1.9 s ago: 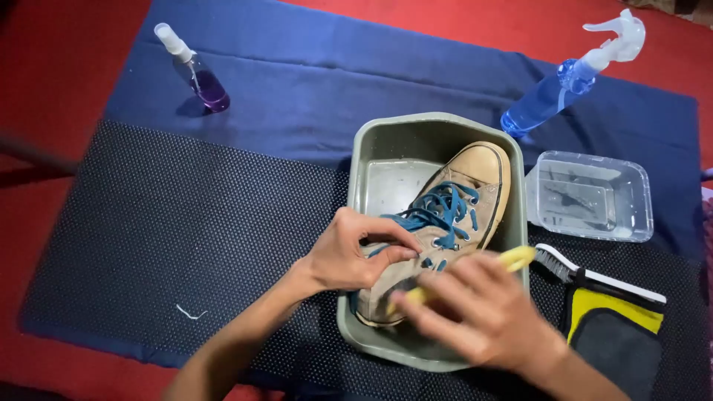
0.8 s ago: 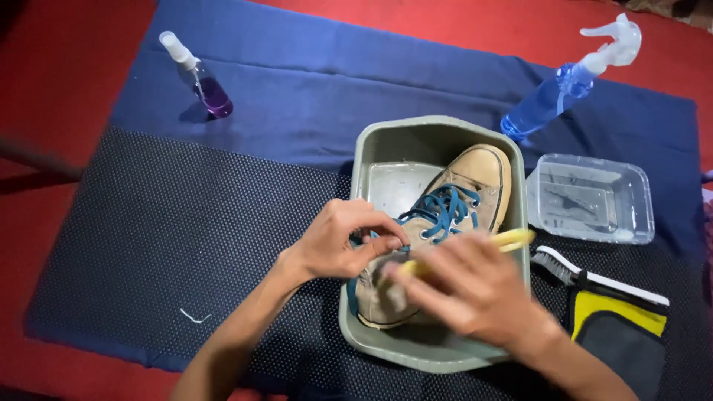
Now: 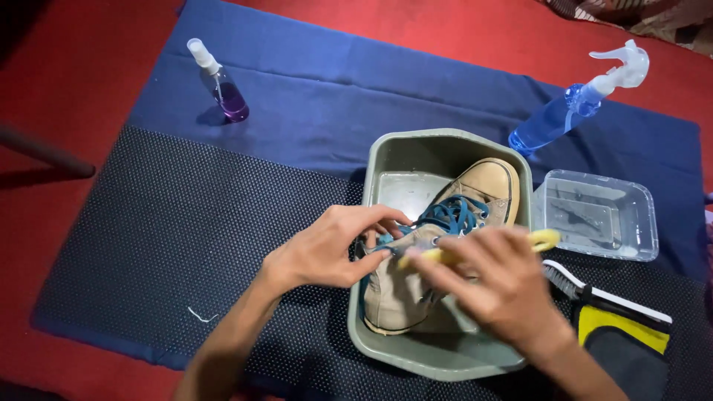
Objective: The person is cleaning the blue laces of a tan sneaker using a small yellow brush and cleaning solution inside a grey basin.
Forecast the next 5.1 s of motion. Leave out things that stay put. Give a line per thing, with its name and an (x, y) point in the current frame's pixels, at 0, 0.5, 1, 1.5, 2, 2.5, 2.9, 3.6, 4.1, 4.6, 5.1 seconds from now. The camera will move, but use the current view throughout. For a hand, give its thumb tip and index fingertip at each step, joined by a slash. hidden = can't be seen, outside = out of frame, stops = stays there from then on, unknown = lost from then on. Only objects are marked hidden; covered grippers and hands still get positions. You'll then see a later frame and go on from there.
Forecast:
yellow scrub brush: (477, 250) (453, 248) (479, 244) (499, 243) (512, 244) (515, 241) (492, 259) (502, 247) (500, 254) (495, 245) (490, 238)
left hand: (386, 256)/(407, 220) (392, 245)/(395, 235) (409, 244)/(412, 226) (404, 238)/(425, 242) (408, 244)/(430, 239) (409, 249)/(430, 243) (415, 252)/(432, 239) (413, 251)/(435, 233) (416, 249)/(435, 230) (411, 239)/(415, 230) (407, 238)/(409, 238)
right hand: (431, 260)/(413, 254) (418, 258)/(388, 255) (463, 258)/(419, 247) (492, 257)/(438, 238) (501, 255)/(445, 234) (510, 260)/(451, 235) (464, 287)/(427, 257) (492, 260)/(441, 245) (464, 278)/(431, 253) (463, 251)/(430, 250) (460, 259)/(428, 258)

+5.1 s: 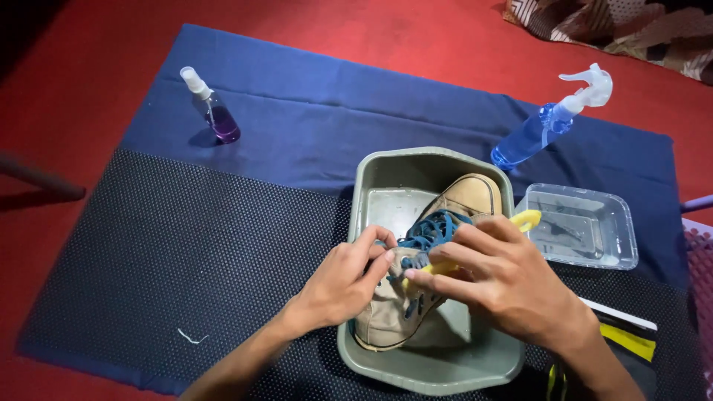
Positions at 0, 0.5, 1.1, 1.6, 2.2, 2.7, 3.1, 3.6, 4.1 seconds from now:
yellow scrub brush: (468, 252) (466, 257) (470, 258) (468, 248) (484, 241) (449, 245) (476, 235) (473, 236) (466, 242)
left hand: (391, 253)/(393, 253) (392, 254)/(393, 253) (389, 252)/(392, 252) (389, 254)/(394, 251) (390, 256)/(405, 244) (383, 257)/(402, 249) (393, 259)/(404, 245) (395, 269)/(401, 243) (395, 269)/(406, 248)
right hand: (441, 272)/(410, 273) (444, 268)/(406, 269) (454, 275)/(416, 267) (458, 261)/(417, 255) (482, 256)/(440, 247) (435, 249)/(399, 245) (467, 246)/(425, 232) (474, 258)/(421, 235) (449, 248)/(411, 242)

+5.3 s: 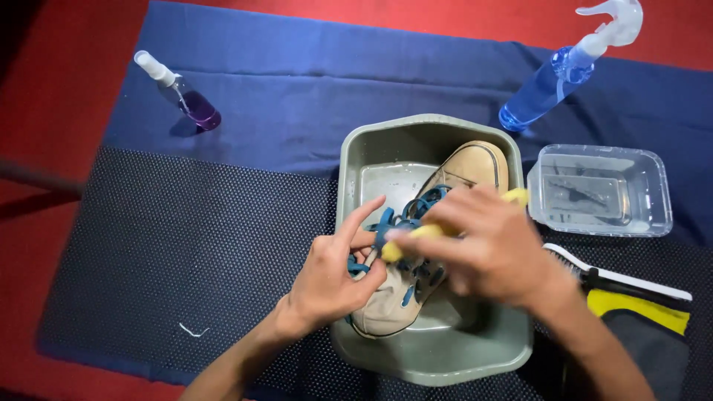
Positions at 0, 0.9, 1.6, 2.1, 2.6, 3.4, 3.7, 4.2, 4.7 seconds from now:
yellow scrub brush: (452, 226) (667, 176) (464, 215) (452, 223) (456, 226) (434, 241) (451, 223) (478, 217) (489, 219)
left hand: (381, 261)/(381, 195) (400, 262)/(376, 239) (395, 268)/(387, 242) (393, 271)/(388, 239) (395, 270)/(390, 237) (385, 282)/(390, 235) (398, 275)/(390, 235) (402, 281)/(392, 230) (392, 275)/(397, 235)
right hand: (450, 244)/(393, 234) (634, 182)/(634, 164) (427, 240)/(405, 220) (422, 247)/(395, 233) (415, 249)/(397, 238) (401, 264)/(379, 257) (420, 253)/(400, 243) (443, 238)/(416, 234) (451, 242)/(419, 235)

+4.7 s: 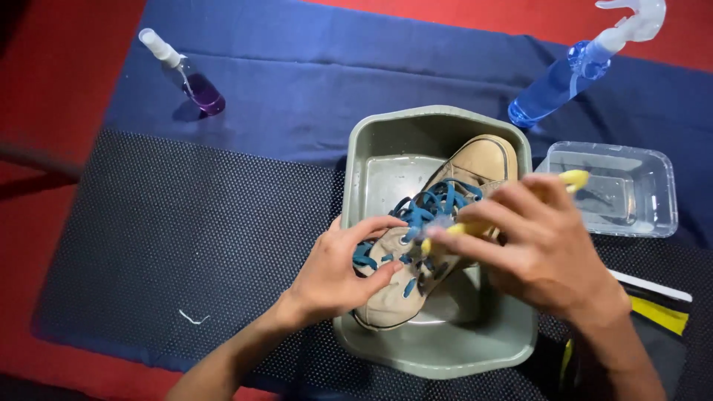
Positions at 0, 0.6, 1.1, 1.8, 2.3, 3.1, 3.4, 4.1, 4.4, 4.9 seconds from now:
yellow scrub brush: (501, 214) (539, 207) (512, 243) (500, 267) (540, 269) (537, 266) (523, 272) (522, 262) (522, 260) (526, 266)
tan sneaker with blue laces: (436, 228) (435, 229) (436, 230) (445, 234) (465, 226) (473, 225) (472, 225) (462, 221) stops
left hand: (398, 267)/(404, 227) (383, 280)/(399, 216) (390, 271)/(391, 232) (409, 285)/(409, 253) (386, 258)/(387, 254) (469, 268)/(459, 257) (469, 259)/(439, 252) (434, 211)/(432, 191) (451, 274)/(476, 247) (441, 253)/(440, 247)
right hand: (460, 237)/(429, 227) (523, 217)/(461, 213) (475, 282)/(434, 251) (479, 257)/(464, 256) (506, 240)/(486, 246) (527, 246)/(490, 253) (502, 256)/(480, 260) (538, 269)/(480, 256) (540, 264)/(476, 255) (542, 263)/(474, 259)

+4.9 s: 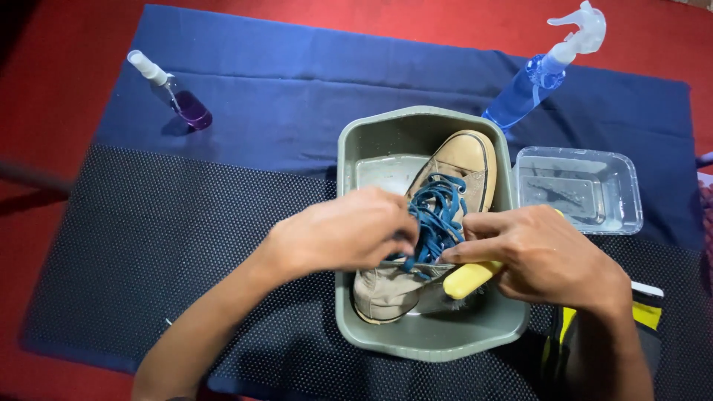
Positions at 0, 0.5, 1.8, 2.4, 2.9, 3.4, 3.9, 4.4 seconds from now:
yellow scrub brush: (492, 263) (493, 261) (555, 197) (642, 199) (550, 204) (462, 256) (442, 220) (452, 234)
tan sneaker with blue laces: (432, 224) (431, 224) (426, 224) (426, 225) (421, 224) stops
left hand: (412, 253)/(412, 248) (418, 327)/(411, 267) (380, 252)/(375, 250) (390, 233)/(363, 254) (372, 271)/(375, 252) (398, 238)/(389, 241) (404, 227)/(427, 240) (422, 235)/(418, 244)
right hand: (508, 260)/(445, 258) (491, 250)/(443, 254) (554, 219)/(506, 177) (606, 202)/(603, 181) (553, 230)/(510, 212) (433, 286)/(406, 277) (407, 228)/(368, 235) (410, 246)/(373, 244)

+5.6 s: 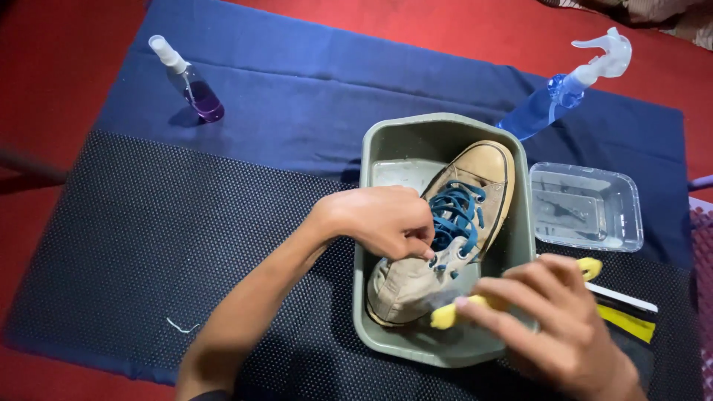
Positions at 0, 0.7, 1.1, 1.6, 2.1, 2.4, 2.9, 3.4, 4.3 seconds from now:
yellow scrub brush: (513, 295) (449, 296) (481, 276) (480, 275) (473, 278) (448, 296) (450, 296) (453, 297) (433, 274)
left hand: (431, 256)/(402, 252) (440, 260)/(415, 258) (438, 257)/(442, 252) (440, 255)/(440, 243) (441, 257)/(440, 245) (441, 258)/(438, 245) (464, 239)/(432, 240) (417, 253)/(429, 240) (395, 244)/(424, 240)
right hand: (500, 330)/(463, 297) (417, 314)/(398, 289) (460, 291)/(431, 263) (448, 277)/(432, 264) (440, 286)/(424, 272) (411, 307)/(397, 291) (411, 319)/(397, 293) (428, 319)/(403, 296) (400, 305)/(389, 294)

